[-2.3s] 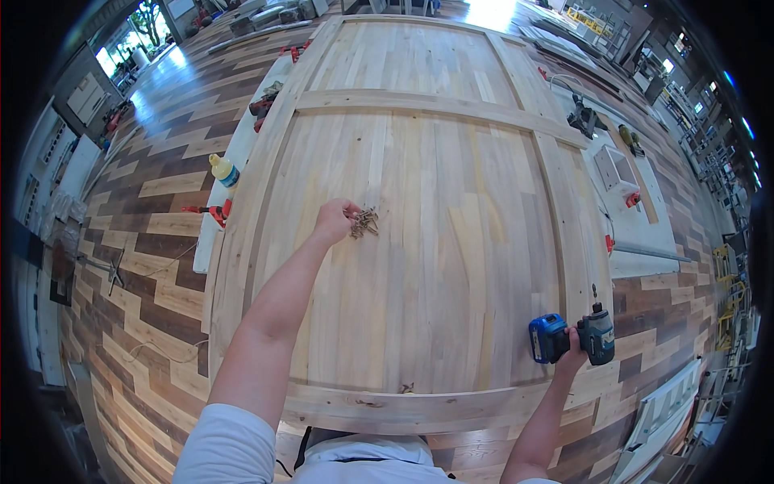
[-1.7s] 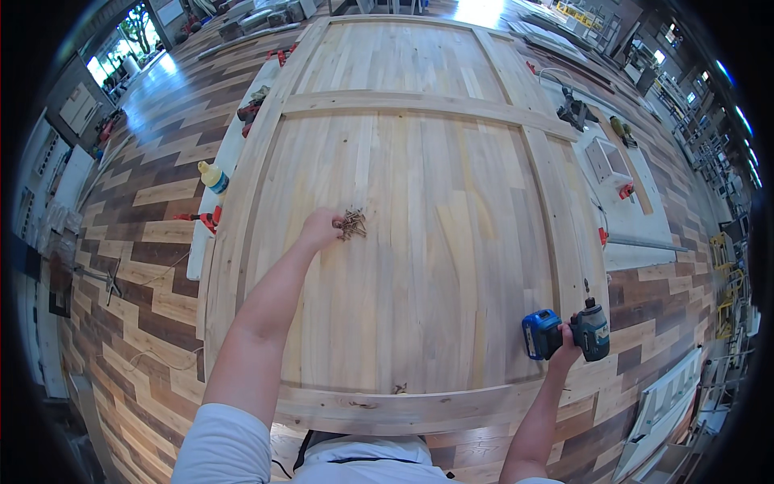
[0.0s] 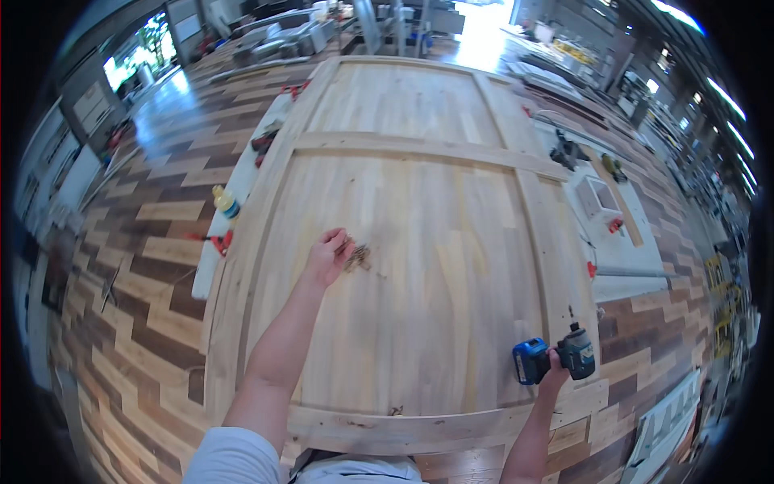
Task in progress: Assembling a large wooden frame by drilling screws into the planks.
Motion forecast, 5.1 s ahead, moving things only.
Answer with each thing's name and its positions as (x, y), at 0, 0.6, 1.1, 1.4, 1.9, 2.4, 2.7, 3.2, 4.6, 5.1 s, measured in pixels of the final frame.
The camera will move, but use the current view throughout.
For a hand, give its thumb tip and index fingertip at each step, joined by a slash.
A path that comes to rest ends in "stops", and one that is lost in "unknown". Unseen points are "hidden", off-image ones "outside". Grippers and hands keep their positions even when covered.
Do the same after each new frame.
handful of brass screws: (342, 248) (317, 280) hidden hidden hidden hidden hidden hidden hidden (340, 264)
left hand: (334, 232)/(336, 233) (313, 270)/(317, 268) (338, 256)/(339, 259) (345, 254)/(341, 260) (347, 255)/(342, 259) (345, 255)/(336, 255) (344, 256)/(335, 255) (359, 268)/(361, 264) (339, 254)/(336, 252) (335, 261)/(337, 260)

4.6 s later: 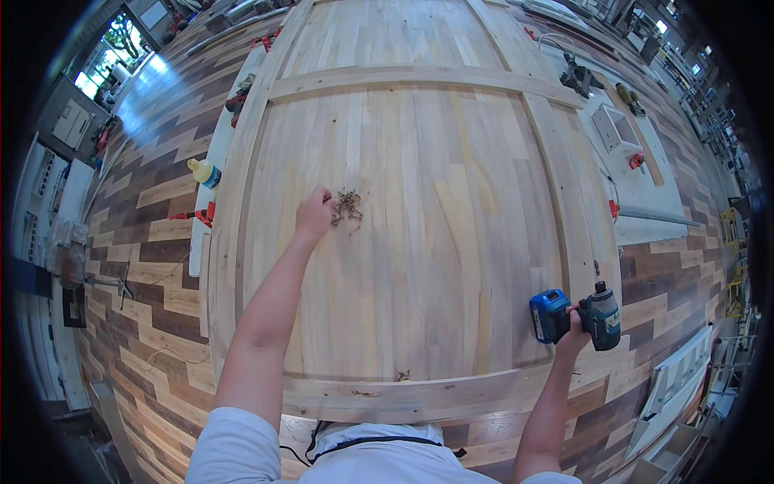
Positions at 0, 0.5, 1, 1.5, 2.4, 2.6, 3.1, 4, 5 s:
blue cordless impact driver: (587, 317) (587, 316) (556, 331) (305, 470) (203, 450) (193, 437) (173, 421) (155, 410) (150, 404)
handful of brass screws: hidden (330, 217) (308, 354) hidden hidden hidden hidden hidden (138, 340)
single brass screw: hidden hidden hidden hidden (171, 413) hidden hidden (129, 344) (141, 353)
left hand: (332, 202)/(329, 200) (324, 214)/(327, 212) (300, 352)/(300, 348) (256, 468)/(254, 465) (166, 408)/(166, 404) (157, 390)/(157, 387) (150, 361)/(151, 357) (128, 349)/(130, 342) (139, 350)/(142, 345)
right hand: (573, 311)/(573, 311) (574, 310)/(574, 310) (543, 325)/(547, 315) (295, 476)/(288, 438) (200, 456)/(195, 430) (189, 441)/(185, 418) (167, 416)/(172, 401) (146, 402)/(167, 396) (145, 402)/(153, 390)

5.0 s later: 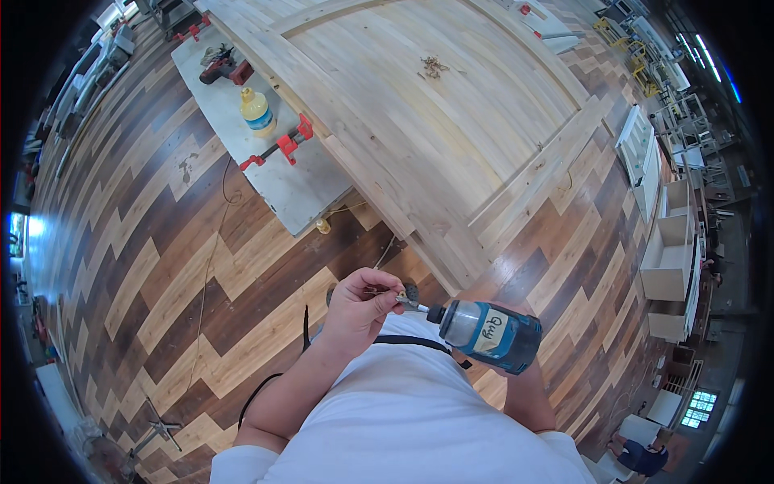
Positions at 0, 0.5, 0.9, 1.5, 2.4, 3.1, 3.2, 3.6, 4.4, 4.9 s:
blue cordless impact driver: (486, 334) (505, 333) (504, 346) (512, 342) (462, 284) (425, 260) (423, 257) (445, 219) (441, 197) (440, 199)
handful of brass screws: (374, 290) (388, 288) (402, 293) (453, 301) hidden hidden hidden hidden hidden hidden
single brass screw: (400, 298) (413, 300) (415, 316) (448, 294) (425, 230) (397, 234) (396, 231) (416, 206) (415, 173) (411, 173)
left hand: (392, 297)/(390, 283) (410, 297)/(410, 284) (417, 305)/(421, 297) (447, 274)/(459, 279) (421, 211)/(436, 221) (401, 212)/(410, 223) (400, 210)/(409, 221) (413, 192)/(424, 199) (403, 162)/(410, 164) (394, 170)/(395, 166)
right hand: (469, 356)/(472, 307) (487, 354)/(491, 307) (489, 357)/(488, 320) (494, 346)/(499, 313) (436, 290)/(454, 260) (409, 270)/(434, 241) (409, 268)/(433, 239) (427, 226)/(435, 221) (428, 203)/(441, 192) (430, 205)/(442, 193)

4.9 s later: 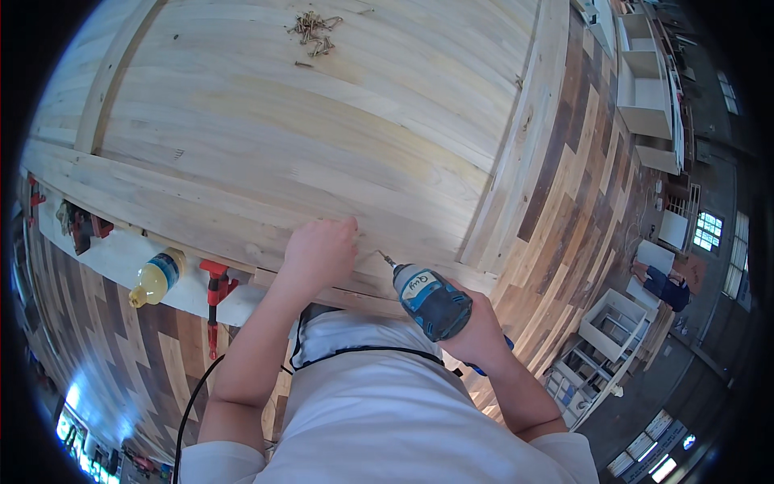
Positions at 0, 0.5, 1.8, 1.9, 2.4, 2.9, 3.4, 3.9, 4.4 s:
blue cordless impact driver: (432, 301) (433, 306) (407, 317) (406, 310) (407, 306) (432, 315) (404, 412) (431, 444) (473, 424)
handful of brass screws: hidden hidden hidden hidden hidden (294, 286) (305, 347) (341, 397) (397, 427)
left hand: (351, 249)/(346, 236) (372, 258)/(374, 250) (428, 303)/(427, 297) (423, 298)/(421, 292) (418, 297)/(413, 294) (304, 292)/(305, 274) (294, 340)/(291, 331) (324, 390)/(319, 384) (400, 434)/(399, 418)
right hand: (426, 324)/(430, 284) (426, 327)/(432, 288) (421, 315)/(423, 296) (422, 310)/(425, 291) (424, 306)/(424, 286) (440, 330)/(434, 294) (403, 405)/(399, 365) (420, 426)/(424, 405) (448, 408)/(452, 385)

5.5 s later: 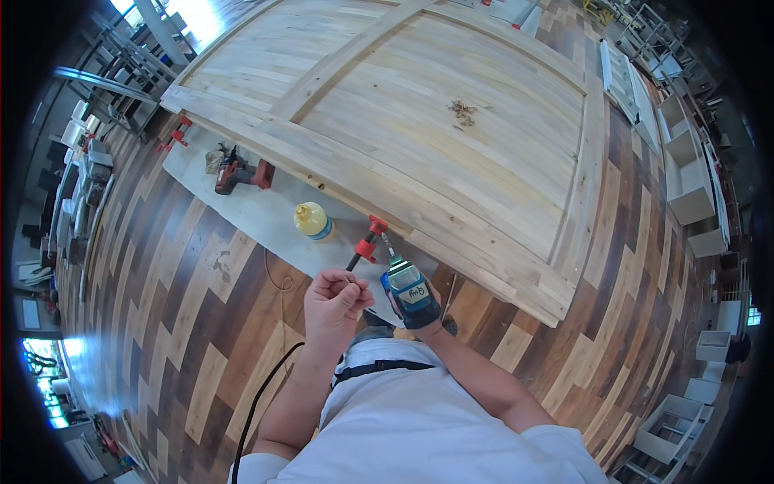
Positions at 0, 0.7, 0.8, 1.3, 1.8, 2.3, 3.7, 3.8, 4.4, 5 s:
blue cordless impact driver: (411, 294) (396, 264) stops
handful of brass screws: (353, 282) (403, 304) (410, 303) (434, 299) (447, 299) (461, 300) (447, 304) (448, 307) (450, 302) (457, 291)
left hand: (351, 287)/(348, 278) (395, 306)/(392, 298) (401, 307)/(399, 299) (425, 292)/(427, 289) (424, 290)/(437, 284) (453, 303)/(457, 295) (444, 295)/(444, 306) (443, 295)/(445, 312) (445, 290)/(448, 307) (450, 300)/(451, 292)
right hand: (404, 295)/(402, 273) (416, 324)/(424, 303) (415, 325)/(421, 305) (437, 316)/(440, 310) (471, 306)/(471, 298) (465, 310)/(472, 302) (460, 304)/(463, 305) (460, 307)/(463, 309) (464, 303)/(466, 299) (465, 300)/(467, 295)

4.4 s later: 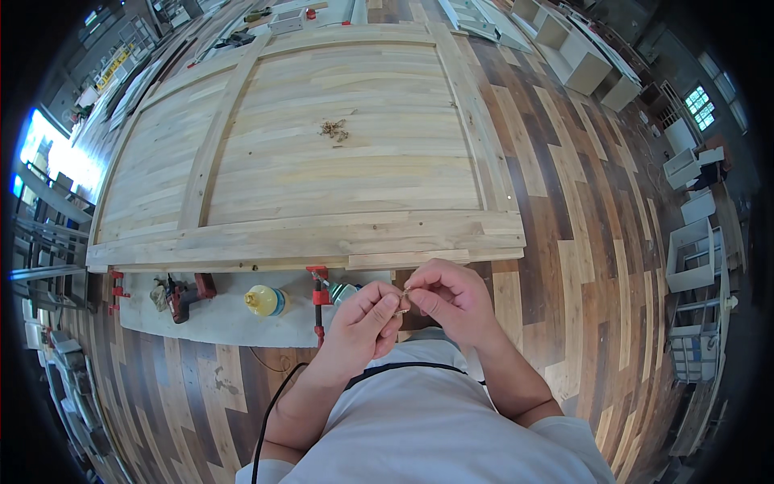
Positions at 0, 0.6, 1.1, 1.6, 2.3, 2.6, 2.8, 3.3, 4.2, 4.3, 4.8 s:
handful of brass screws: (403, 302) (403, 291) (405, 292) (385, 287) (392, 297) (392, 304) (389, 304) (356, 290) (387, 316) (389, 318) (397, 314)
left hand: (392, 295)/(403, 308) (403, 301)/(398, 295) (400, 300)/(397, 301) (373, 279)/(383, 284) (386, 290)/(382, 295) (387, 300)/(376, 295) (385, 303)/(373, 296) (344, 279)/(350, 283) (370, 308)/(381, 309) (372, 309)/(384, 310) (386, 317)/(395, 317)
right hand: (415, 296)/(415, 292) (413, 293)/(413, 288) (415, 294)/(420, 289) (423, 291)/(424, 294) (398, 305)/(402, 304) (393, 310)/(399, 310) (390, 312)/(392, 314) (436, 277)/(434, 283) (442, 301)/(438, 303) (439, 301)/(435, 303) (409, 313)/(404, 308)

